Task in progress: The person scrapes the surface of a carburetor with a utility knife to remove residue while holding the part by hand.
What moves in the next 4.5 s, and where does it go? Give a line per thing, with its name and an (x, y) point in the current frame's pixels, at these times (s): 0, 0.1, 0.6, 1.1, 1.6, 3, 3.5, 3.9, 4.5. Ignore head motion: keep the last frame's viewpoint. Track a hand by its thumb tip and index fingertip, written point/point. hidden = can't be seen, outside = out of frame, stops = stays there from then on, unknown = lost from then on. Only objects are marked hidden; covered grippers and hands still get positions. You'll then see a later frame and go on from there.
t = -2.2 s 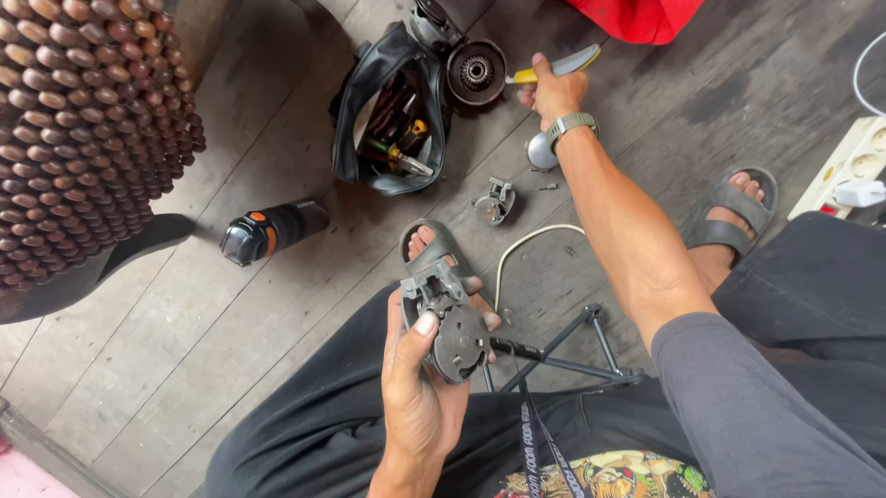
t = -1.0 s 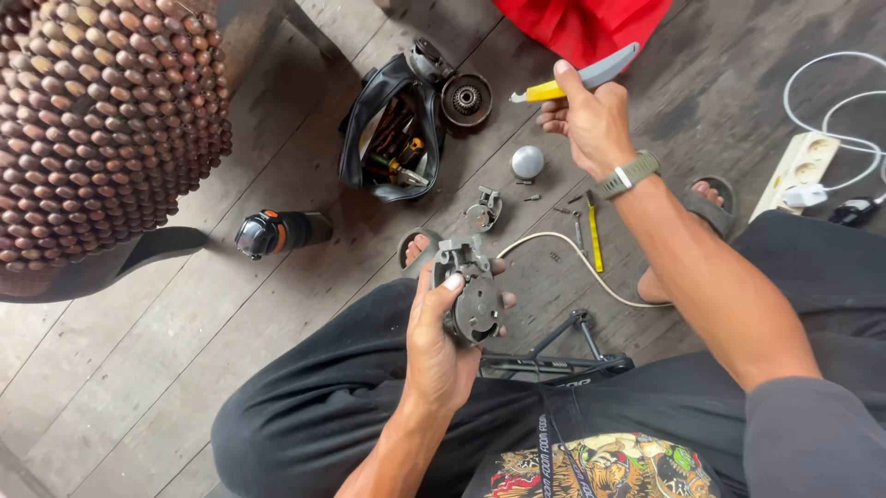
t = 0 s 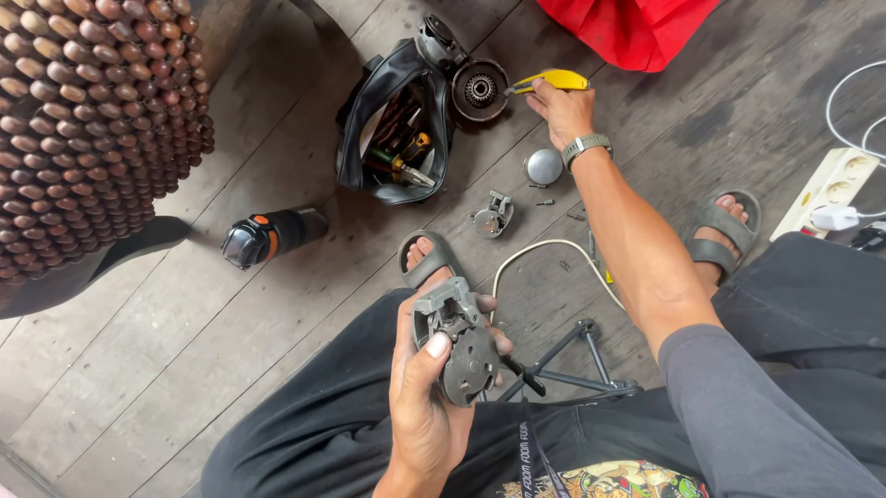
gray metal carburetor part: (461, 343) (461, 342) (475, 353) (503, 419) (527, 468) (541, 436) (543, 438) (543, 430) (541, 423)
yellow and gray utility knife: (551, 80) (555, 82) (590, 79) (859, 399) outside outside outside outside outside
left hand: (442, 341)/(454, 288) (443, 340)/(451, 277) (461, 347)/(472, 308) (491, 425)/(513, 365) outside/(539, 389) (543, 445)/(547, 378) (546, 450)/(555, 382) (538, 429)/(554, 377) (533, 406)/(554, 381)
right hand: (535, 79)/(541, 77) (541, 80)/(547, 80) (567, 77)/(568, 78) (703, 392)/(750, 332) outside outside/(629, 475) outside/(629, 474) (625, 493)/(626, 469) (613, 481)/(614, 457)

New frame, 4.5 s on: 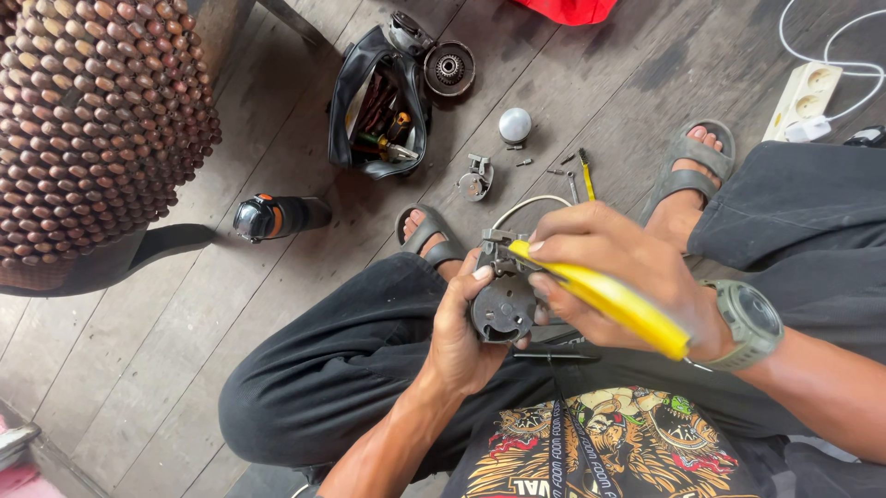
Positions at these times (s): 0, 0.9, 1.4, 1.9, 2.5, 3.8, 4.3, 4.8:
gray metal carburetor part: (503, 289) (430, 249) (424, 232) (431, 234) (464, 248) (499, 292) stops
yellow and gray utility knife: (602, 293) (503, 114) (476, 109) (499, 89) (587, 46) (642, 307) (626, 323) (662, 308)
left hand: (490, 270)/(513, 255) (404, 236)/(431, 212) (398, 219)/(429, 197) (409, 220)/(436, 202) (444, 238)/(464, 218) (499, 299)/(505, 243) stops
right hand: (542, 284)/(533, 250) (502, 125)/(486, 88) (499, 113)/(463, 90) (488, 92)/(481, 84) (529, 79)/(521, 74) (557, 296)/(549, 267) (548, 314)/(537, 278) (574, 309)/(561, 275)

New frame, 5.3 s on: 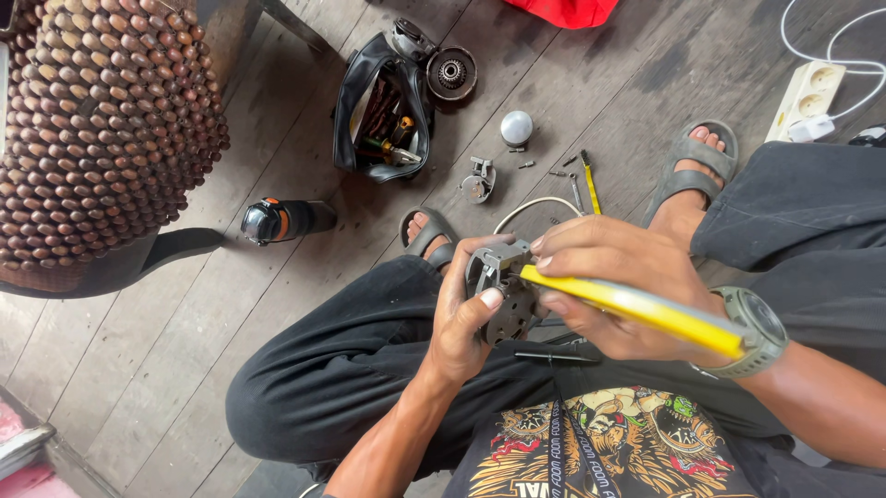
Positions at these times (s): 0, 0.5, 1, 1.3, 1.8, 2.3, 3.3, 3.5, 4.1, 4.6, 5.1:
yellow and gray utility knife: (634, 304) (644, 293) (641, 291) (643, 298) (639, 291) (645, 286) (642, 290) (638, 273) (634, 315) (649, 269) (638, 281)
left hand: (495, 295)/(512, 244) (501, 295)/(516, 244) (497, 293)/(515, 246) (498, 293)/(518, 244) (500, 292)/(519, 244) (501, 293)/(520, 244) (500, 287)/(520, 243) (500, 288)/(520, 244) (497, 295)/(527, 248) stops
right hand: (553, 300)/(542, 270) (558, 290)/(546, 260) (553, 287)/(544, 260) (558, 294)/(545, 263) (556, 289)/(543, 260) (560, 290)/(548, 255) (559, 288)/(545, 258) (557, 282)/(545, 250) (555, 301)/(544, 274) (566, 269)/(552, 242) (556, 276)/(546, 249)

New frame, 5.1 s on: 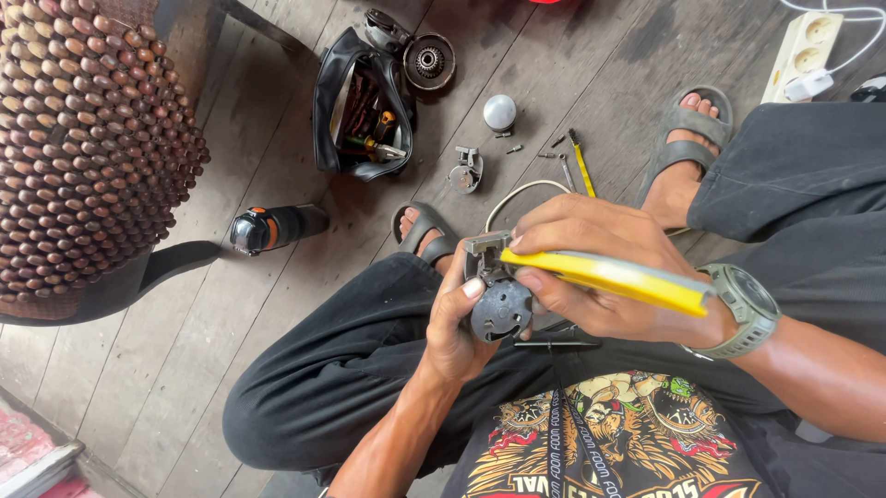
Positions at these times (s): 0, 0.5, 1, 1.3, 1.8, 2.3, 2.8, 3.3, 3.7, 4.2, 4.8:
gray metal carburetor part: (498, 286) (495, 282) (488, 276) (480, 277) (485, 282) (486, 281) (489, 282) stops
yellow and gray utility knife: (609, 275) (604, 286) (661, 233) (662, 214) (639, 237) (637, 241) (631, 251) (624, 241) (611, 222) (580, 223) (585, 231)
left hand: (480, 283)/(508, 246) (485, 286)/(493, 237) (501, 294)/(477, 235) (500, 297)/(470, 240) (477, 287)/(484, 238) (476, 285)/(486, 237) (472, 277)/(490, 247) (471, 273)/(488, 247) (465, 263)/(488, 255) stops
right hand: (526, 276)/(514, 248) (528, 280)/(518, 250) (565, 237)/(553, 214) (570, 227)/(557, 210) (551, 251)/(543, 228) (549, 254)/(541, 228) (543, 267)/(530, 235) (556, 272)/(549, 239) (555, 264)/(570, 166) (563, 255)/(646, 159) (612, 247)/(661, 251)

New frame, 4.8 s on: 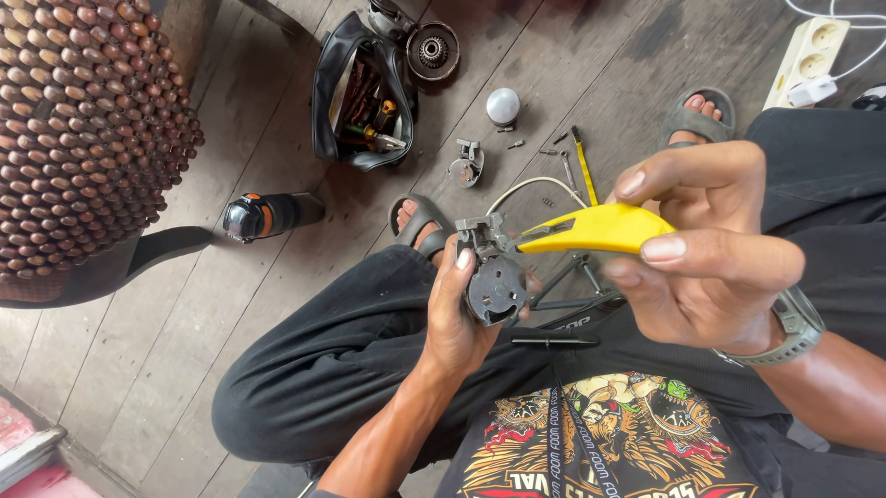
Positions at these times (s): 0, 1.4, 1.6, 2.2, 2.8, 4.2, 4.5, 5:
yellow and gray utility knife: (598, 230) (565, 241) (575, 239) (573, 235) (572, 227) (582, 231) (574, 238) (589, 241)
left hand: (469, 254)/(490, 249) (467, 240)/(509, 252) (469, 243)/(506, 250) (472, 242)/(507, 248) (473, 244)/(506, 246) (476, 249)/(497, 246) stops
right hand: (624, 247)/(678, 253) (599, 242)/(611, 235) (606, 240)/(622, 218) (616, 243)/(621, 201) (620, 245)/(626, 233) (638, 235)/(639, 187) (623, 251)/(623, 211) (639, 251)/(624, 173)

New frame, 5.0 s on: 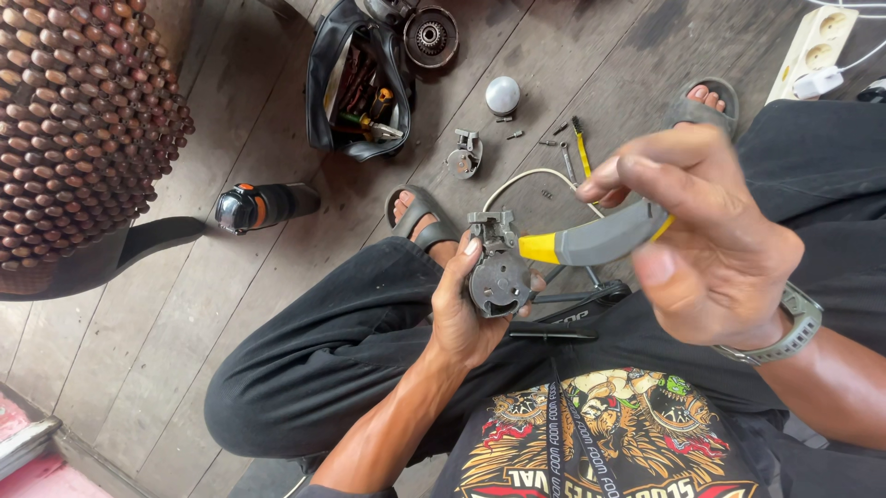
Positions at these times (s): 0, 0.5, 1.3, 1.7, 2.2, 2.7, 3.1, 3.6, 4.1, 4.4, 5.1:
yellow and gray utility knife: (595, 239) (592, 222) (591, 221) (594, 228) (596, 239) (594, 226) (602, 223) (595, 223) (584, 237) (598, 244) (594, 225)
right hand: (649, 250)/(634, 168) (647, 239)/(636, 176) (678, 240)/(638, 205) (681, 232)/(647, 183) (670, 231)/(655, 183) (659, 230)/(650, 196) (650, 233)/(680, 176) (659, 240)/(658, 200) (643, 249)/(639, 214) (658, 246)/(661, 186) (630, 235)/(651, 213)

